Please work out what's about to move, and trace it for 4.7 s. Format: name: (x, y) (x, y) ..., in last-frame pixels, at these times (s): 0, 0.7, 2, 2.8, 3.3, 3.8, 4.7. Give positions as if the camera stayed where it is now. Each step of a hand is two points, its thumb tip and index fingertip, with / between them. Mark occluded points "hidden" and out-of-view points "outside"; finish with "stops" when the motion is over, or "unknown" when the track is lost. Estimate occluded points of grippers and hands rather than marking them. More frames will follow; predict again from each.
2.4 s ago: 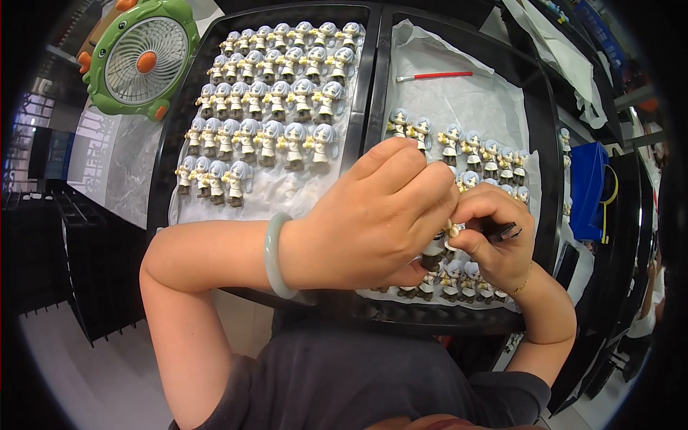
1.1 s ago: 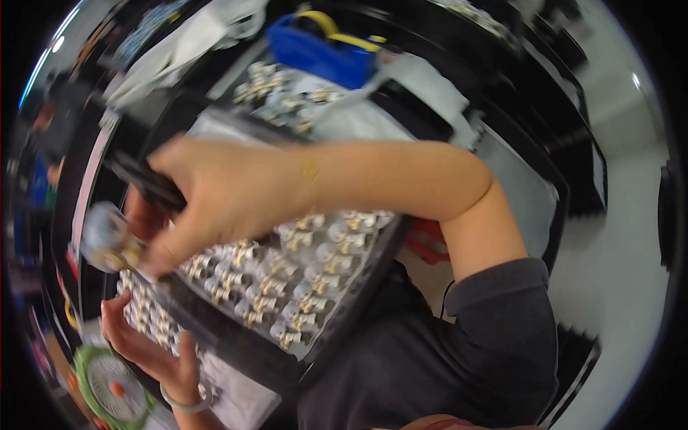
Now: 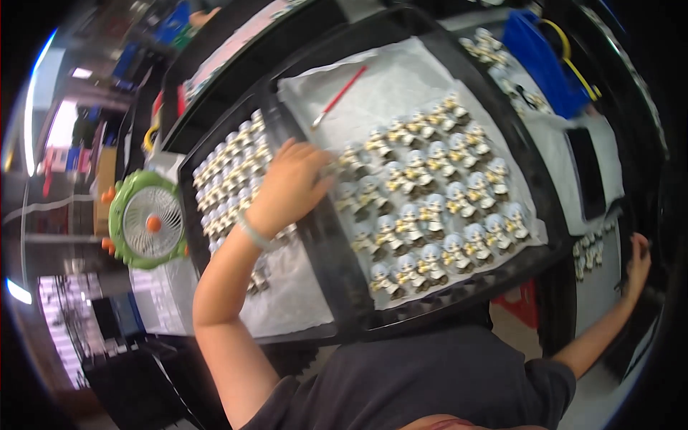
black pen-like tool: (623, 282) (389, 175) hidden (403, 176) (381, 141) (363, 114) (404, 158)
blue-haired figurine: (328, 170) (281, 185) (263, 259) (267, 271) hidden hidden (248, 270)
blue-haired figurine: (351, 159) (351, 159) (351, 159) (351, 159) (351, 159) (330, 183) (274, 251)
left hand: (330, 178)/(333, 156) (277, 184)/(282, 148) (295, 271)/(258, 230) (279, 288)/(261, 254) (315, 186)/(318, 162) (320, 137)/(326, 122) (298, 276)/(265, 221)
right hand: (636, 243)/(634, 239) (347, 204)/(362, 206) unknown

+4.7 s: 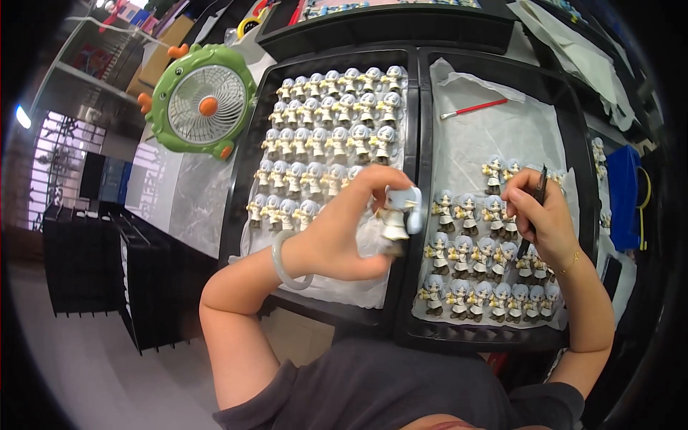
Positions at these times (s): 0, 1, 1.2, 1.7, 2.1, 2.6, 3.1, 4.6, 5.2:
black pen-like tool: (534, 210) (470, 249) (478, 249) (494, 233) (505, 225) (504, 224) (508, 224) (506, 218) (514, 224)
blue-haired figurine: (399, 218) (423, 255) (422, 251) (417, 251) (411, 246) (406, 242) (378, 211) (400, 243) (415, 239)
left hand: (389, 252)/(410, 183) (388, 248)/(450, 233) (390, 231)/(450, 239) (413, 279)/(438, 223) (410, 268)/(428, 206) (410, 266)/(408, 198) (369, 221)/(393, 171) (401, 254)/(391, 201) (409, 254)/(420, 208)
right hand: (511, 191)/(510, 199) (467, 261)/(471, 243) (469, 259)/(473, 244) (484, 242)/(483, 231) (495, 232)/(490, 229) (494, 229)/(489, 229) (500, 229)/(494, 230) (499, 225)/(493, 226) (487, 235)/(486, 226)

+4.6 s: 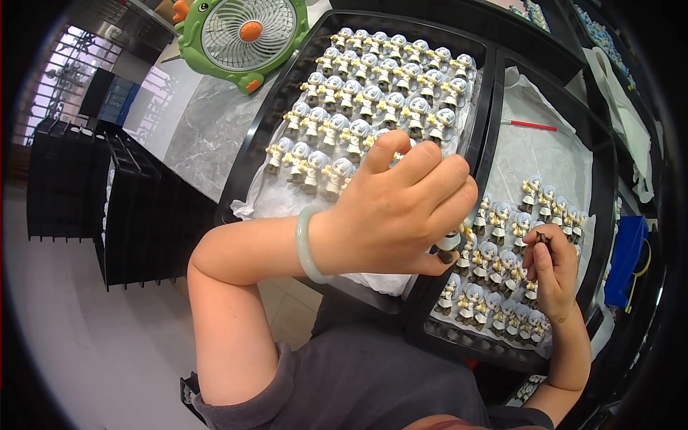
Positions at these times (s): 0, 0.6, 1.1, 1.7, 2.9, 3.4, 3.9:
black pen-like tool: (543, 241) (552, 249) (611, 244) (602, 234) (594, 229) (618, 238) (626, 238)
blue-haired figurine: (451, 236) (474, 238) (623, 215) (636, 191) (632, 186) (635, 203) (632, 207)
left hand: (448, 248)/(463, 191) (458, 251)/(500, 209) (590, 220)/(650, 221) (618, 201)/(636, 199) (613, 194)/(625, 186) (611, 218)/(627, 210) (612, 214)/(625, 208)
right hand: (537, 245)/(527, 244) (527, 252)/(526, 243) (607, 227)/(608, 192) (628, 196)/(627, 186) (618, 196)/(623, 184) (627, 220)/(628, 183) (618, 219)/(635, 188)

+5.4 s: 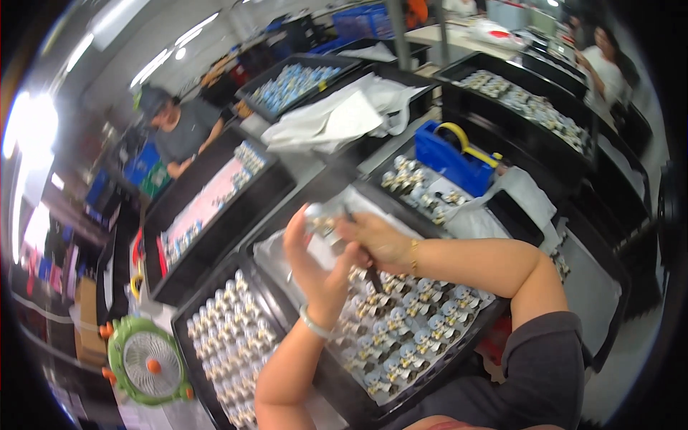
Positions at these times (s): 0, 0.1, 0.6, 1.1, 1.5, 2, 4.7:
black pen-like tool: (365, 261) (373, 260) (365, 252) (517, 154) (575, 108) (625, 137) (547, 125)
blue-haired figurine: (324, 223) (324, 223) (309, 212) (392, 111) (579, 68) (634, 110) hidden
left hand: (355, 245)/(302, 214) (353, 245)/(300, 215) (327, 227)/(288, 206) (364, 237)/(340, 208) (386, 254)/(380, 236) (400, 268)/(396, 248) (330, 260)/(329, 259)
right hand: (337, 222)/(337, 238) (335, 221)/(338, 241) (327, 212)/(325, 235) (415, 128)/(408, 130) (571, 73)/(576, 72) (625, 108)/(630, 115) (554, 78)/(542, 72)

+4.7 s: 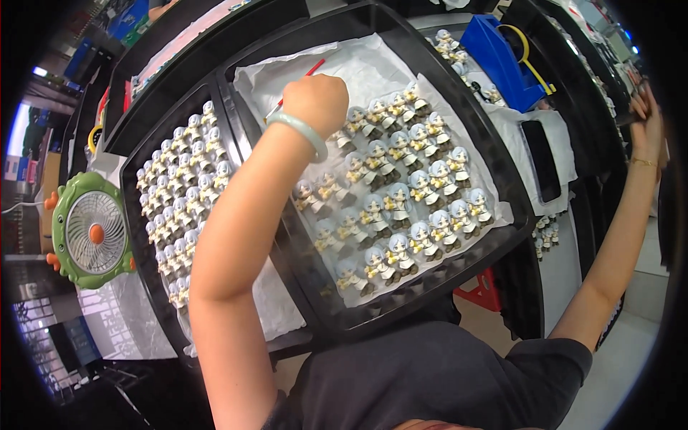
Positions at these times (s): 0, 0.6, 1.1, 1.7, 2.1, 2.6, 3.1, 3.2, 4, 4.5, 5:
black pen-like tool: (630, 118) (421, 139) (405, 169) (404, 161) (402, 157) (432, 155) (432, 144) (446, 125) hidden hidden (431, 165)
blue-haired figurine: hidden (325, 151) (351, 194) (382, 209) (378, 208) (213, 235) (245, 258) (244, 253) hidden hidden hidden
blue-haired figurine: (360, 121) (360, 121) (360, 121) (360, 121) (360, 121) (360, 121) (360, 121) (360, 121) (353, 72) (234, 206) (275, 229)
left hand: (346, 101)/(344, 101) (322, 143)/(337, 114) (365, 215)/(351, 138) (384, 238)/(398, 175) (386, 241)/(390, 169) (235, 259)/(207, 212) (251, 283)/(235, 232) (251, 253)/(239, 203) (354, 76)/(353, 59) (279, 237)/(223, 166) (298, 247)/(261, 180)

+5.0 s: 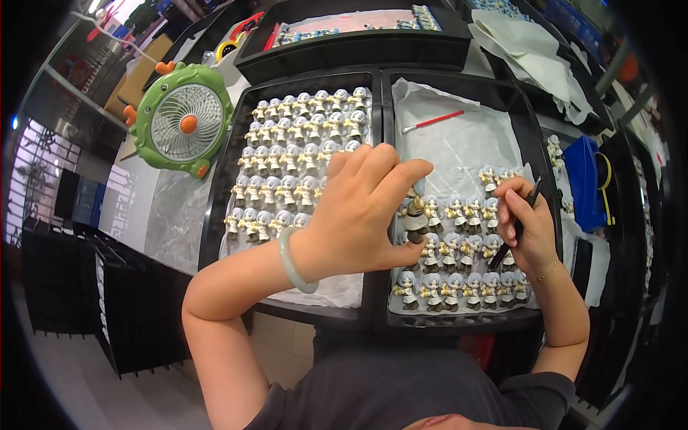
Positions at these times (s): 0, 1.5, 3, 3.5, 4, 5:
black pen-like tool: (516, 224) (515, 200) outside outside (629, 318) (600, 276)
blue-haired figurine: (415, 213) hidden hidden hidden hidden (349, 227)
blue-haired figurine: (489, 181) (484, 183) (514, 268) (470, 288) (369, 266) (269, 239)
left hand: (408, 237)/(430, 172) (484, 180)/(479, 171) (478, 241)/(523, 223) (436, 288)/(495, 262) (366, 281)/(403, 235) (277, 250)/(294, 221)
right hand: (509, 192)/(498, 194) (501, 170)/(492, 173) outside unknown

